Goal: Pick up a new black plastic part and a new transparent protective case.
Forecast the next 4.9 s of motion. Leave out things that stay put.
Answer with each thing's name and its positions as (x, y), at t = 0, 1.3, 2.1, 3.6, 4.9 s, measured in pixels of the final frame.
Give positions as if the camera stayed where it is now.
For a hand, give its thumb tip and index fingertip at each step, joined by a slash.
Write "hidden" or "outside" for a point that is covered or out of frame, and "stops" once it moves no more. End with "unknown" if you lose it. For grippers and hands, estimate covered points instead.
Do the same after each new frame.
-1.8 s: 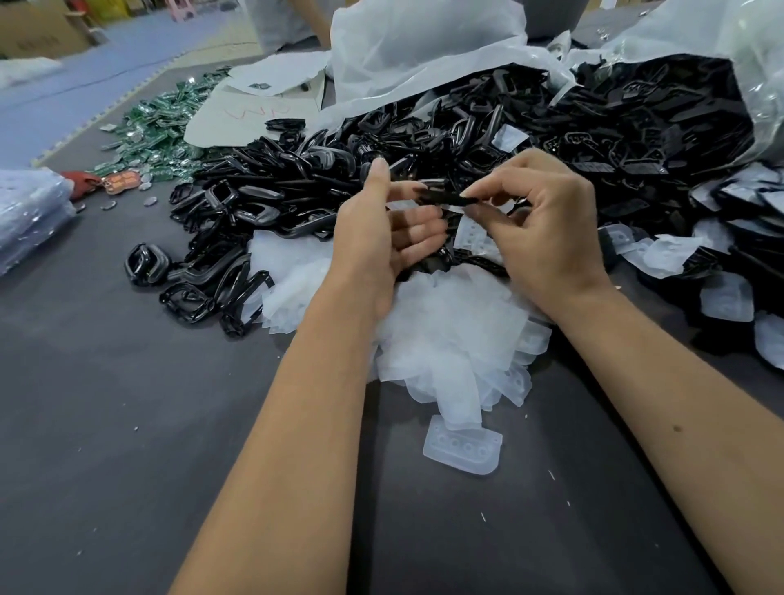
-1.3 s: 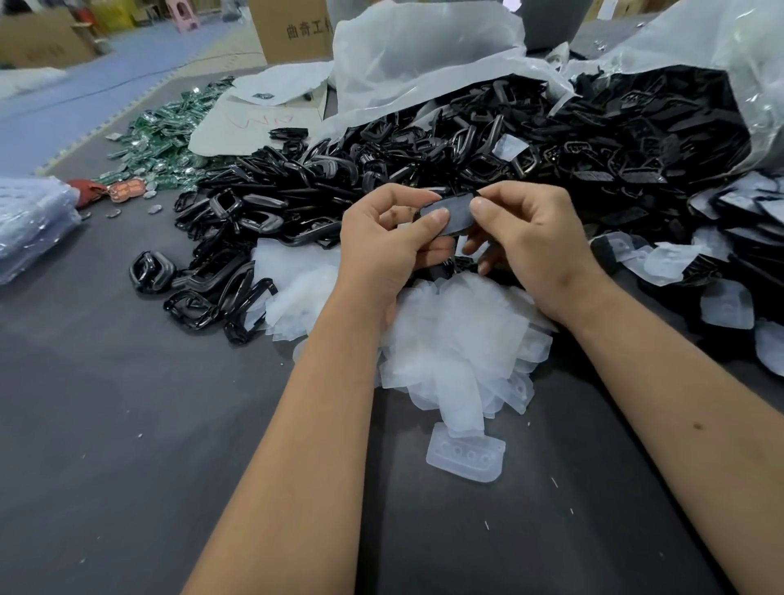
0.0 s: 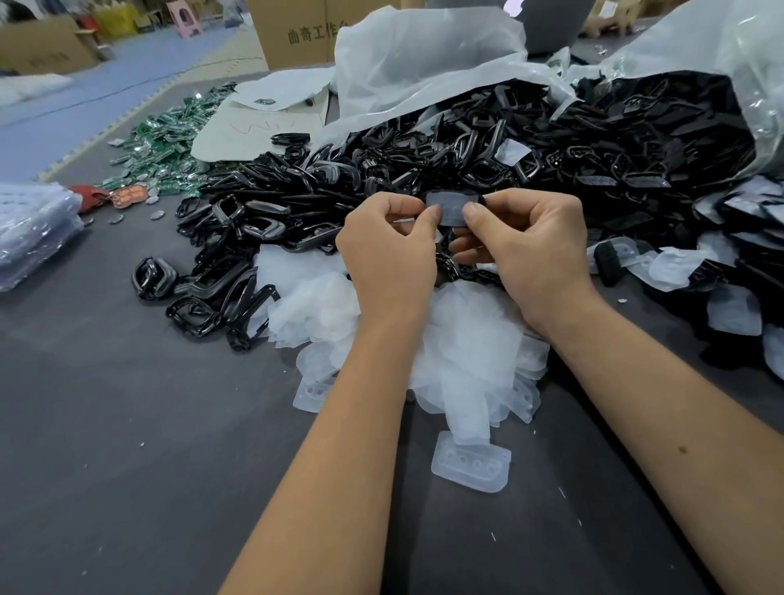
black key fob shell with translucent cover: (452, 209) (455, 217) (449, 232) (467, 216) hidden
left hand: (434, 208)/(424, 212) (434, 220)/(424, 215) (451, 230)/(438, 220) (443, 215)/(439, 209) (503, 215)/(507, 192)
right hand: (469, 209)/(465, 217) (473, 206)/(471, 226) (472, 221)/(475, 229) (457, 246)/(471, 198) (568, 213)/(554, 213)

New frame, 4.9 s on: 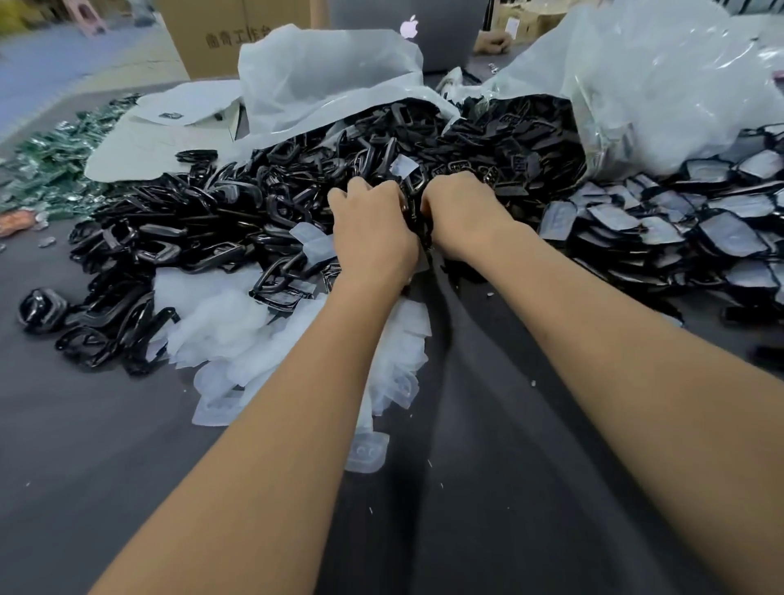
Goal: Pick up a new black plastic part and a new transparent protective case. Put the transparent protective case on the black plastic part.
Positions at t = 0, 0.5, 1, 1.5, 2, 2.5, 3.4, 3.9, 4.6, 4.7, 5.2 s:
glossy black key fob frame: hidden hidden hidden (340, 218) (321, 234) (332, 237) (337, 233) (344, 244) (348, 236) (348, 236) (349, 226)
small black button insert: hidden hidden hidden (377, 212) (363, 213) (358, 216) (349, 228) (347, 244) hidden hidden hidden
left hand: (393, 226)/(396, 204) (347, 201)/(348, 197) (318, 236)/(331, 229) (342, 225)/(330, 228) (322, 229)/(314, 220) (330, 236)/(311, 225) (325, 242)/(317, 228) (328, 243)/(336, 232) (345, 242)/(337, 229) (340, 233)/(338, 229) (342, 235)/(333, 224)
right hand: (449, 221)/(439, 222) (418, 176)/(425, 187) (366, 206)/(389, 222) (376, 224)/(387, 208) (366, 225)/(372, 212) (363, 226)/(362, 210) (360, 220)/(355, 221) (350, 230)/(358, 235) (350, 234)/(357, 227) stops

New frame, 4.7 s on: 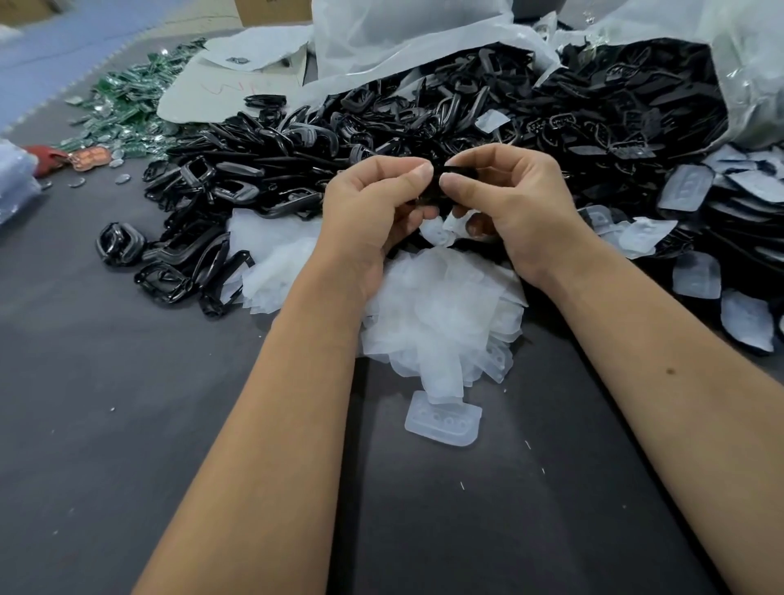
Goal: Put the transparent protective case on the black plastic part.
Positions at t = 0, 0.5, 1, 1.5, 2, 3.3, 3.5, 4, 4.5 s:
left hand: (429, 182)/(428, 177) (431, 184)/(425, 170) (421, 181)/(426, 182) (414, 191)/(417, 192) (419, 185)/(421, 188) (420, 187)/(425, 186) (415, 187)/(424, 186) (407, 189)/(423, 189) (417, 196)/(410, 180)
right hand: (441, 183)/(449, 173) (439, 189)/(446, 177) (443, 169)/(465, 182) (448, 173)/(472, 158) (440, 175)/(462, 167) (452, 165)/(467, 176) (446, 171)/(462, 179) (454, 185)/(464, 193) (443, 174)/(460, 178)

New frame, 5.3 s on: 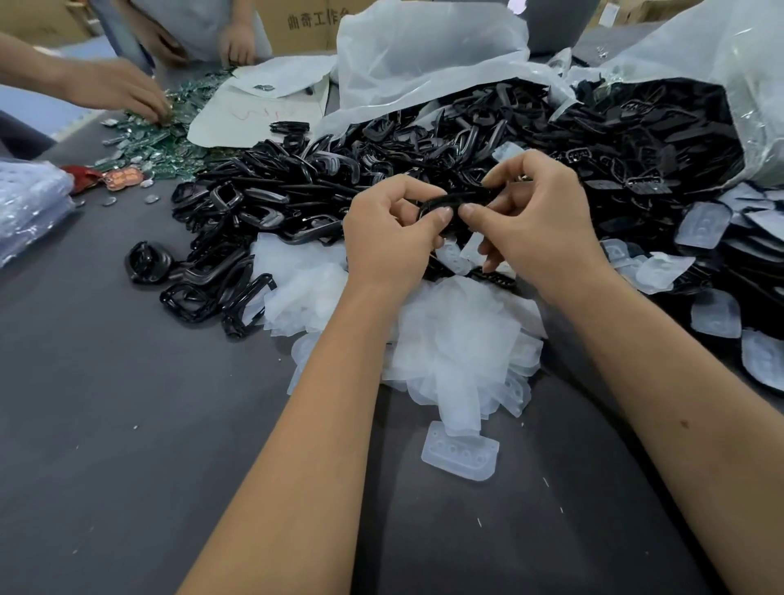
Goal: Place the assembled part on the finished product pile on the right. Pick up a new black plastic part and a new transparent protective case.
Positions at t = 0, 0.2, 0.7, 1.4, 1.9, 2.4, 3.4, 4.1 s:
glossy black key fob frame: (451, 206) (429, 200) (431, 200) (434, 176) (456, 217) (466, 213) (436, 202) (449, 212)
small black button insert: (438, 204) (436, 200) (436, 199) (440, 172) hidden hidden hidden hidden
translucent silicone cover: hidden hidden (469, 246) (486, 222) (502, 221) (499, 212) (492, 191) (499, 185)
left hand: (437, 216)/(439, 203) (421, 208)/(417, 197) (421, 208)/(415, 199) (427, 189)/(420, 178) (446, 228)/(444, 220) (455, 224)/(454, 214) (424, 211)/(425, 194) (430, 224)/(442, 196)
right hand: (464, 209)/(488, 193) (448, 241)/(470, 244) (458, 240)/(492, 238) (478, 228)/(491, 208) (496, 239)/(471, 217) (476, 214)/(479, 178) (486, 204)/(496, 192) (503, 183)/(523, 197)

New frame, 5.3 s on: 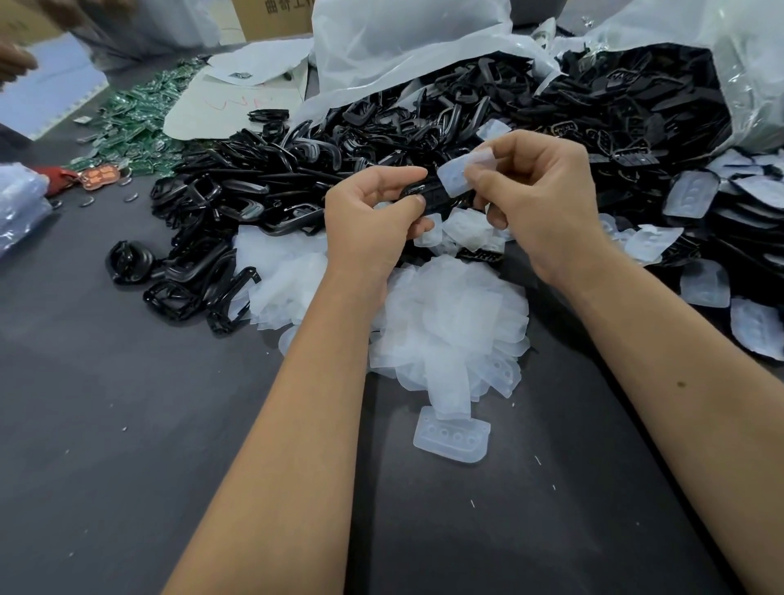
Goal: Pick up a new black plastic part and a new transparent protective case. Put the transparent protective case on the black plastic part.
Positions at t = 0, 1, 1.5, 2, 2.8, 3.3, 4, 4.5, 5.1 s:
glossy black key fob frame: (431, 196) (439, 191) (439, 191) (438, 192) (445, 192) (442, 197) (424, 176) (431, 170) (437, 175)
translucent silicone cover: (466, 172) (449, 179) (446, 183) (443, 187) (445, 189) (442, 194) hidden hidden hidden
left hand: (414, 209)/(422, 182) (428, 197)/(437, 170) (435, 191)/(436, 174) (428, 196)/(433, 175) (434, 200)/(435, 176) (434, 207)/(435, 182) (397, 154)/(421, 174) (413, 170)/(428, 179) (419, 174)/(428, 171)
right hand: (467, 173)/(471, 169) (453, 178)/(466, 192) (449, 186)/(459, 199) (443, 183)/(466, 200) (458, 181)/(468, 190) (460, 176)/(457, 190) (446, 175)/(451, 173) (455, 186)/(447, 179) (458, 204)/(469, 164)

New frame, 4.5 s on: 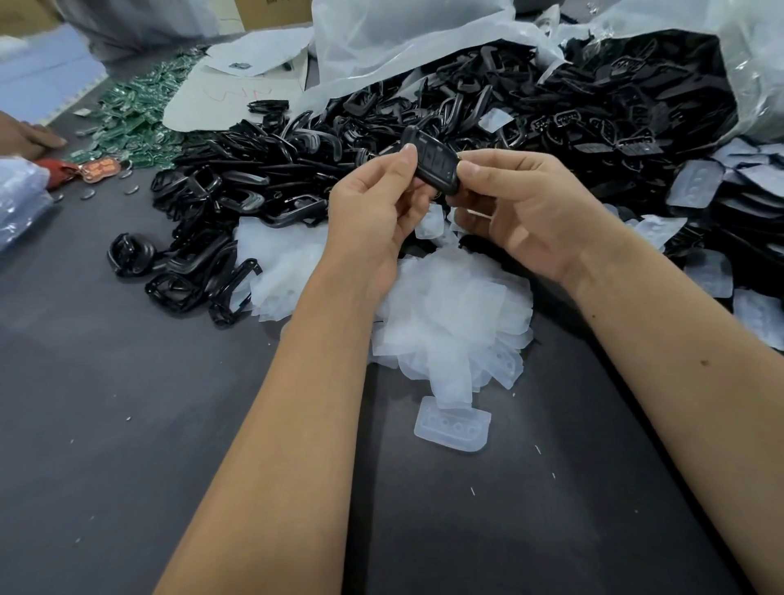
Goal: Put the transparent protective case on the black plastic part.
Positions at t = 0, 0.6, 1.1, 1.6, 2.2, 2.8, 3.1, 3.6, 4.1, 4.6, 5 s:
glossy black key fob frame: (432, 161) (439, 165) (441, 167) (584, 127) outside hidden hidden hidden hidden hidden hidden
small black button insert: hidden hidden hidden hidden hidden hidden (570, 136) (476, 176) (464, 175) (495, 164) (488, 164)
left hand: (414, 161)/(429, 169) (420, 164)/(429, 161) (419, 162)/(432, 165) (570, 127)/(567, 116) outside (490, 178)/(493, 169) (486, 158)/(487, 152) (408, 203)/(408, 172) (389, 209)/(414, 165) (410, 164)/(400, 163) (398, 159)/(396, 156)
right hand: (456, 176)/(448, 170) (460, 195)/(471, 154) (464, 196)/(458, 150) (649, 158)/(594, 117) outside (625, 177)/(578, 171) (594, 149)/(582, 134) (480, 167)/(462, 178) (455, 198)/(454, 166) (484, 160)/(483, 172) (495, 160)/(468, 155)

